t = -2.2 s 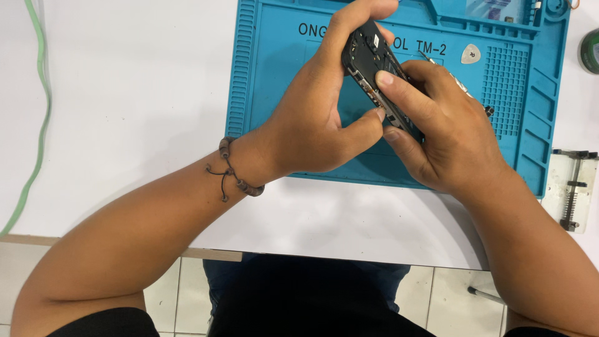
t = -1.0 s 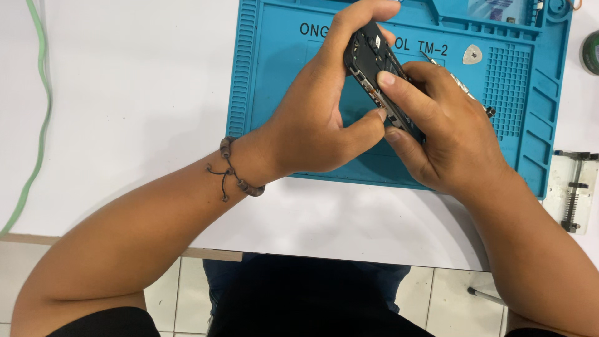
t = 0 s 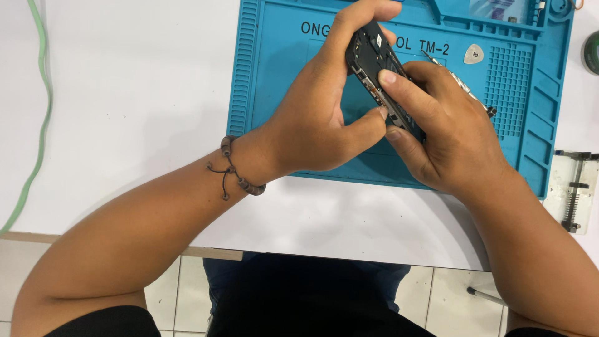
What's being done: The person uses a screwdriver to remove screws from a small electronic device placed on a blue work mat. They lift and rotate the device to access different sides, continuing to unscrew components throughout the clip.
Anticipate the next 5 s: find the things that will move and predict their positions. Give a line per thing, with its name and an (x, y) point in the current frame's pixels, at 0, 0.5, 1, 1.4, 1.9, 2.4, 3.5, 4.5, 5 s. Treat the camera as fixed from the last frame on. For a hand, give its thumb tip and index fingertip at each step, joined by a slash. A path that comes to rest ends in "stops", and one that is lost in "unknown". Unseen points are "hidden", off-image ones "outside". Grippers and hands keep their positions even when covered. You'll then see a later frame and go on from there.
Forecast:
opened black smartphone: (388, 82) (388, 82) (388, 82) (388, 82) (387, 82) (385, 82) (374, 95) (364, 83) (378, 111)
flat black plastic phone part: hidden hidden hidden hidden hidden hidden hidden (553, 47) (521, 63)
left hand: (377, 106)/(396, 16) (377, 107)/(395, 16) (379, 108)/(395, 16) (379, 106)/(394, 17) (375, 107)/(392, 19) (374, 108)/(390, 20) (378, 157)/(419, 40) (360, 124)/(387, 40) (372, 146)/(399, 72)
right hand: (392, 126)/(389, 78) (392, 126)/(388, 78) (393, 126)/(388, 78) (392, 126)/(387, 77) (392, 126)/(387, 77) (392, 127)/(387, 77) (383, 135)/(409, 58) (540, 56)/(549, 49) (469, 106)/(485, 96)

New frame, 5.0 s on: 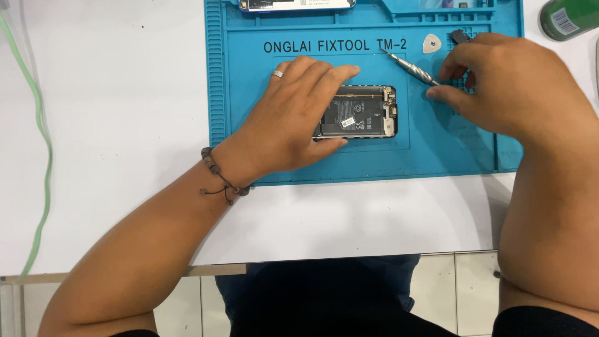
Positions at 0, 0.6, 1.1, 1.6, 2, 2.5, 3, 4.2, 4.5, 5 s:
opened black smartphone: (343, 112) (357, 118) (356, 119) (350, 121) stops
silver precision screwdriver: (418, 72) (465, 33) (429, 52) (362, 63) (364, 64) (360, 65) (353, 71) (360, 62) stops
left hand: (345, 146)/(353, 74) (356, 158)/(364, 86) (358, 156)/(359, 82) (330, 159)/(325, 87) (328, 156)/(318, 95) (329, 157)/(317, 97) (329, 157)/(320, 95) (324, 155)/(322, 105) (324, 154)/(320, 107) (325, 154)/(318, 107)
right hand: (434, 93)/(449, 80) (492, 16)/(493, 0) (415, 53)/(453, 13) (346, 65)/(368, 22) (350, 64)/(372, 21) (347, 64)/(371, 26) (327, 81)/(357, 48) (336, 70)/(371, 29) (346, 81)/(361, 27) (350, 77)/(361, 31)

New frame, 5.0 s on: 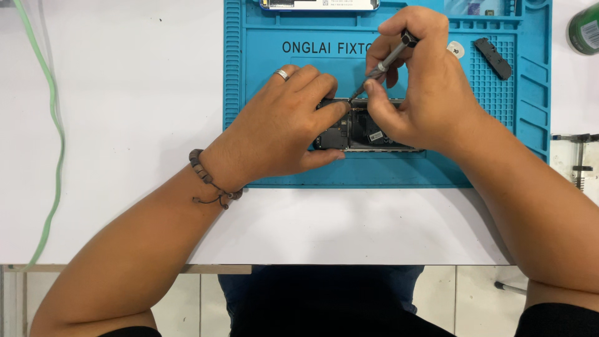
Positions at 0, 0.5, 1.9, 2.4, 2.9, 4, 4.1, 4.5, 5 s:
right hand: (373, 82)/(390, 35) (365, 77)/(392, 34) (381, 77)/(394, 36) (366, 72)/(398, 29) (357, 71)/(402, 29) (376, 80)/(394, 24) (358, 80)/(401, 29) (385, 71)/(398, 28) (371, 68)/(401, 30)

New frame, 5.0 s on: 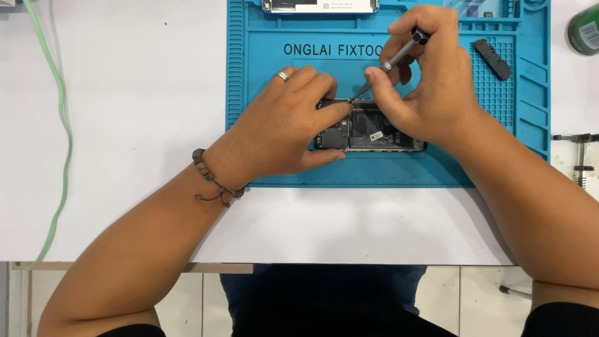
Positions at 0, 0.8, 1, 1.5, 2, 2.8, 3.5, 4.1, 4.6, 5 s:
opened black smartphone: (370, 125) (370, 125) (370, 126) (370, 125) (372, 127) (379, 131) (365, 124) (360, 119) (360, 111) (361, 111)
silver precision screwdriver: (387, 66) (388, 67) (389, 68) (396, 61) (394, 63) (420, 46) (399, 77) (385, 103) (383, 101) (381, 99)
left hand: (342, 158)/(341, 112) (342, 157)/(340, 111) (342, 158)/(338, 112) (347, 137)/(338, 95) (337, 107)/(341, 92) outside (340, 161)/(342, 100) (338, 146)/(339, 106) (337, 137)/(337, 99) (333, 139)/(332, 114)
right hand: (370, 69)/(399, 32) (383, 74)/(397, 35) (365, 81)/(399, 36) (384, 63)/(413, 27) (381, 64)/(410, 32) (404, 45)/(447, 10) (384, 69)/(416, 42) (372, 92)/(394, 72) (368, 91)/(392, 71) (363, 90)/(392, 66)

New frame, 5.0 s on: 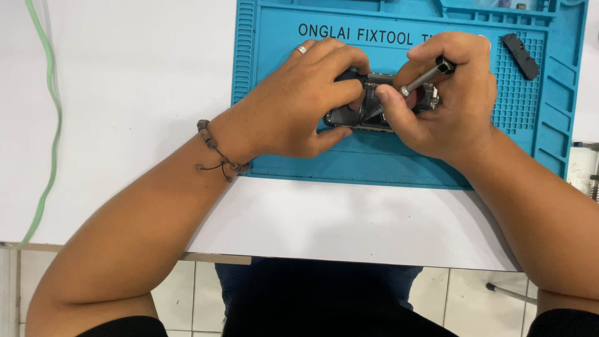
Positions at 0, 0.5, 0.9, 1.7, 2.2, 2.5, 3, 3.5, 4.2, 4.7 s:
silver precision screwdriver: (404, 92) (399, 94) (397, 86) (390, 99) (399, 85) (397, 84) (397, 90) (401, 98) stops
left hand: (347, 132)/(349, 105) (348, 121)/(340, 133) (349, 113)/(337, 126) (347, 114)/(327, 130) (353, 122)/(351, 119) (359, 123)/(361, 91) (358, 126)/(361, 87) (357, 132)/(373, 83) (355, 126)/(372, 78) (354, 123)/(366, 76)
right hand: (385, 81)/(422, 56) (369, 93)/(414, 63) (380, 97)/(405, 51) (388, 112)/(394, 75) (380, 94)/(412, 55) (367, 105)/(407, 56) (387, 104)/(407, 63) (383, 100)/(406, 75) (376, 104)/(402, 74) (378, 93)/(417, 71)

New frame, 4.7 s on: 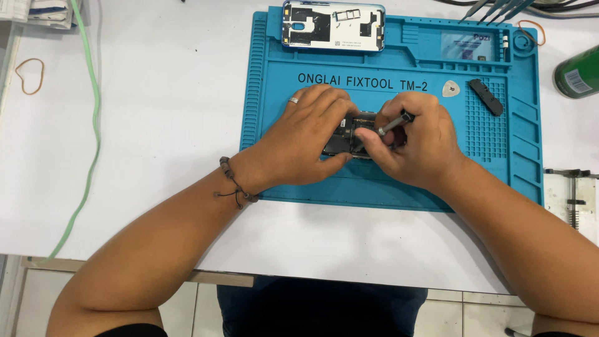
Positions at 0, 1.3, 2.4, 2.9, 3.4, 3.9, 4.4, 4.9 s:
silver precision screwdriver: (382, 131) (383, 134) (381, 134) (382, 133) (383, 133) (383, 135) (383, 133) (397, 120)
right hand: (364, 128)/(393, 110) (359, 137)/(391, 108) (364, 134)/(382, 110) (364, 129)/(389, 109) (361, 141)/(388, 107) (365, 135)/(380, 108) (369, 125)/(391, 105) (389, 118)/(412, 95)

